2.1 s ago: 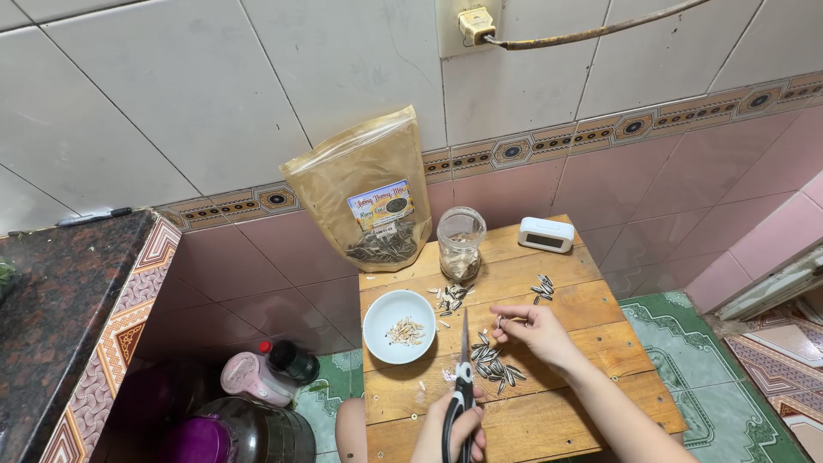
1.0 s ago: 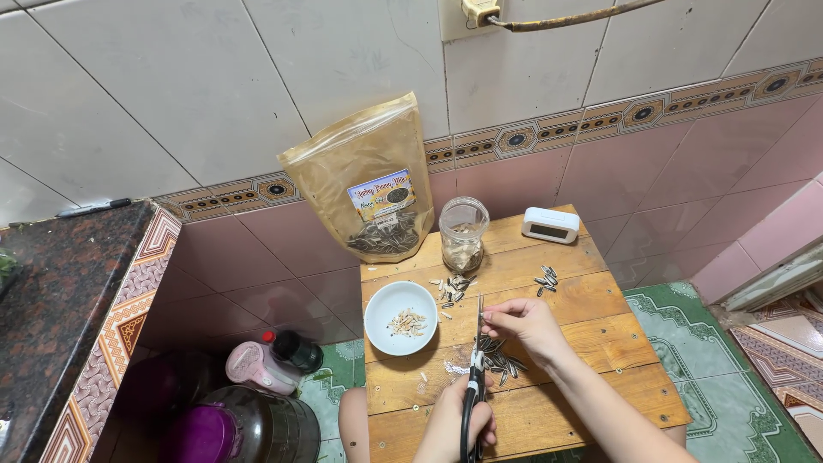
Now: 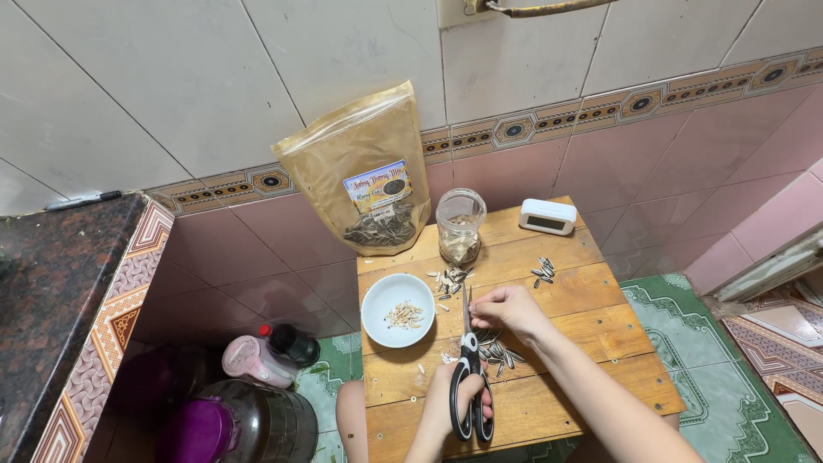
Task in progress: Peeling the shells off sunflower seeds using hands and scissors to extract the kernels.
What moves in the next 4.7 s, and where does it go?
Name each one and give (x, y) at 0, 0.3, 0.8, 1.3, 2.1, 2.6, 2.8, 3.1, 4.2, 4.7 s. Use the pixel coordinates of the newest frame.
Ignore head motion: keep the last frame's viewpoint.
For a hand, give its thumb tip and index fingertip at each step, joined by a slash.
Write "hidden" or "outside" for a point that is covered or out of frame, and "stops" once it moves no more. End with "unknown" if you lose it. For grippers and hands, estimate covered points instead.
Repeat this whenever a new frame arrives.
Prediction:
black and white scissors: (469, 354) (460, 354) (445, 359) (456, 365) (462, 367) (471, 358) (473, 354) (471, 344) (466, 333) (449, 360)
striped sunflower seed: (469, 306) (505, 282) hidden hidden hidden hidden hidden hidden hidden hidden
striped sunflower seed: hidden hidden hidden (478, 318) (482, 302) (477, 298) (477, 298) (470, 292) (468, 286) (549, 275)
left hand: (479, 377)/(487, 370) (474, 373)/(480, 368) (458, 378)/(463, 368) (470, 387)/(473, 380) (476, 392)/(473, 390) (486, 384)/(484, 360) (484, 383)/(487, 365) (483, 373)/(488, 353) (479, 352)/(483, 344) (459, 382)/(467, 371)
right hand: (476, 308)/(473, 308) (505, 282)/(502, 282) (487, 319)/(493, 313) (484, 318)/(487, 317) (491, 302)/(485, 304) (486, 297)/(483, 300) (484, 298)/(482, 301) (477, 290)/(473, 294) (474, 282)/(473, 288) (551, 275)/(555, 272)

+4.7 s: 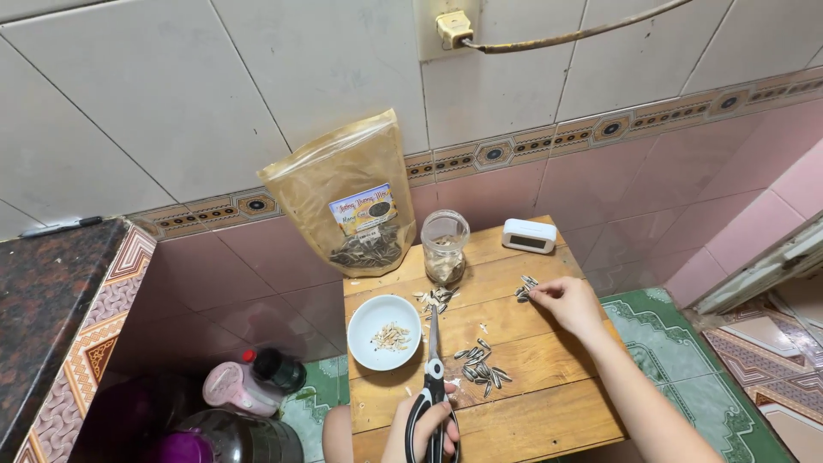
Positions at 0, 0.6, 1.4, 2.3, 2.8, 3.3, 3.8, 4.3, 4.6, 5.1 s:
black and white scissors: (435, 382) (445, 382) (464, 369) (461, 367) (456, 362) (452, 355) (440, 373) (433, 382) (438, 387) (443, 383)
striped sunflower seed: hidden (479, 339) (468, 311) (460, 313) (453, 314) (451, 309) (500, 291) hidden hidden hidden
striped sunflower seed: hidden hidden hidden hidden hidden hidden hidden hidden (467, 348) (473, 320)
left hand: (445, 404)/(454, 392) (455, 406)/(463, 394) (476, 400)/(478, 382) (473, 397)/(472, 371) (470, 381)/(476, 371) (464, 376)/(470, 365) (453, 394)/(460, 380) (446, 406)/(451, 392) (452, 411)/(455, 398) (457, 410)/(457, 403)
right hand: (532, 292)/(536, 289) (479, 343)/(478, 333) (481, 309)/(477, 307) (468, 310)/(465, 313) (456, 311)/(456, 314) (453, 308)/(453, 314) (500, 292)/(499, 289) (497, 335)/(499, 331) (475, 355)/(473, 347) (478, 322)/(474, 323)

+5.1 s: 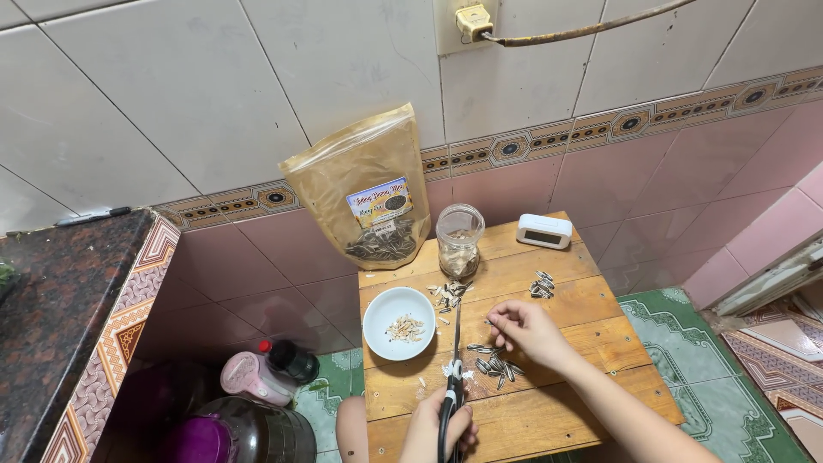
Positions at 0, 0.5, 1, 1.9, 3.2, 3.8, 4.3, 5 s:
black and white scissors: (455, 381) (470, 372) (470, 371) (452, 372) (458, 378) (471, 372) (473, 359) (457, 354)
striped sunflower seed: (487, 319) (478, 317) (474, 315) (540, 275) hidden hidden hidden hidden
striped sunflower seed: hidden hidden hidden hidden (483, 316) (476, 318) (473, 308) (508, 278)
left hand: (469, 407)/(469, 401) (482, 403)/(484, 388) (481, 402)/(485, 384) (465, 394)/(470, 386) (473, 405)/(475, 387) (483, 405)/(484, 380) (482, 389)/(489, 373) (470, 376)/(477, 363)
right hand: (493, 322)/(489, 323) (486, 314)/(483, 317) (482, 315)/(480, 318) (540, 278)/(543, 282) (490, 314)/(484, 300) (486, 319)/(483, 316) (477, 310)/(475, 306) (511, 278)/(512, 276)

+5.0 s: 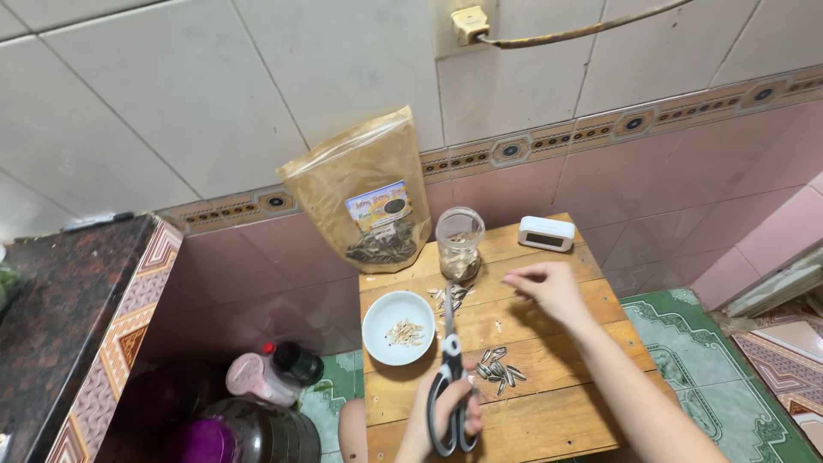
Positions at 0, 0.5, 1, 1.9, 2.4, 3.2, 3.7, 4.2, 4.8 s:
black and white scissors: (451, 359) (446, 386) (446, 384) (470, 357) (472, 354) (478, 343) (478, 346) (472, 359) (427, 401)
striped sunflower seed: (504, 280) (547, 283) hidden hidden hidden hidden hidden hidden hidden
striped sunflower seed: hidden hidden (497, 356) (479, 301) (477, 303) (473, 295) (474, 296) (491, 292) (556, 285)
left hand: (465, 381)/(472, 368) (460, 412)/(467, 398) (462, 408)/(468, 394) (481, 383)/(482, 375) (482, 382)/(488, 366) (493, 355)/(497, 352) (490, 365)/(498, 357) (485, 375)/(493, 368) (425, 436)/(407, 402)
right hand: (507, 280)/(508, 278) (550, 287)/(556, 282) (499, 365)/(503, 354) (487, 297)/(486, 301) (482, 302)/(482, 305) (476, 294)/(477, 296) (477, 299)/(479, 300) (498, 287)/(495, 290) (560, 289)/(561, 291)

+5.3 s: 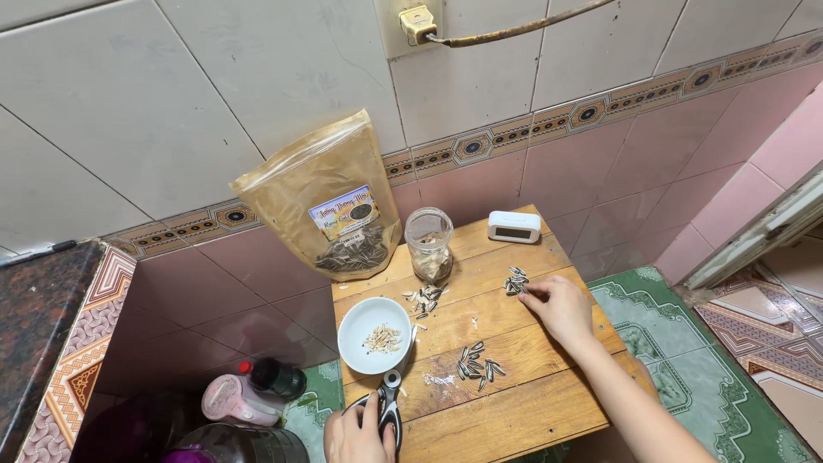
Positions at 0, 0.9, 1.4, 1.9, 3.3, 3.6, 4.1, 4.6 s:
black and white scissors: (388, 390) (390, 363) stops
striped sunflower seed: (519, 293) (462, 285) (463, 287) (464, 287) (434, 282) hidden hidden hidden
striped sunflower seed: hidden hidden hidden hidden hidden hidden (516, 268) (462, 289)
left hand: (388, 434)/(373, 391) (460, 289)/(458, 273) (459, 289)/(457, 279) (461, 292)/(463, 282) (429, 285)/(424, 282) (441, 285)/(431, 276) (485, 311)/(483, 308) (463, 293)/(458, 276)
right hand: (521, 298)/(529, 289) (469, 285)/(459, 275) (469, 288)/(458, 276) (470, 285)/(463, 280) (446, 287)/(438, 282) (526, 268)/(526, 261) (519, 270)/(520, 263) (473, 292)/(464, 287)

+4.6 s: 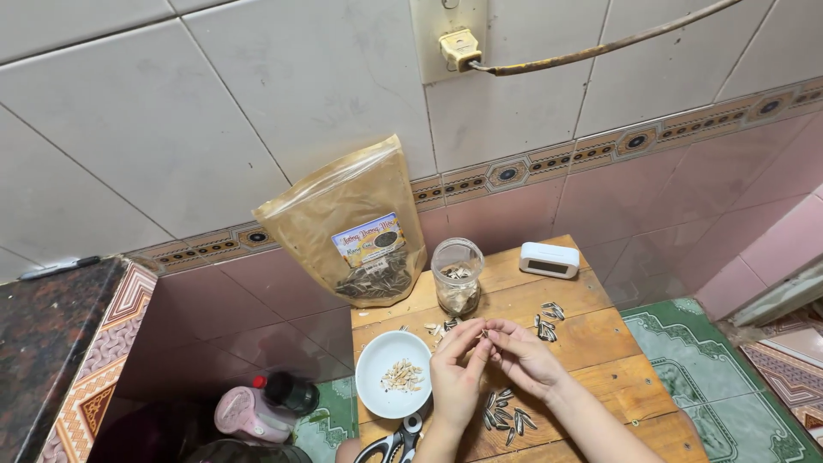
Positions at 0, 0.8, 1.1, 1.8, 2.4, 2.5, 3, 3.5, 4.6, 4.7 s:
left hand: (486, 343)/(481, 322) (483, 346)/(483, 332) (488, 351)/(490, 337) (483, 349)/(486, 337) (481, 350)/(488, 338) (484, 351)/(488, 339) (473, 338)/(475, 328) (476, 340)/(474, 332) (475, 350)/(475, 342) (474, 352)/(475, 344)
right hand: (496, 334)/(486, 328) (498, 339)/(492, 329) (496, 343)/(490, 327) (492, 340)/(491, 327) (494, 340)/(497, 334) (495, 340)/(494, 333) (493, 339)/(480, 327) (491, 342)/(480, 343) (488, 350)/(484, 348) (486, 352)/(484, 349)

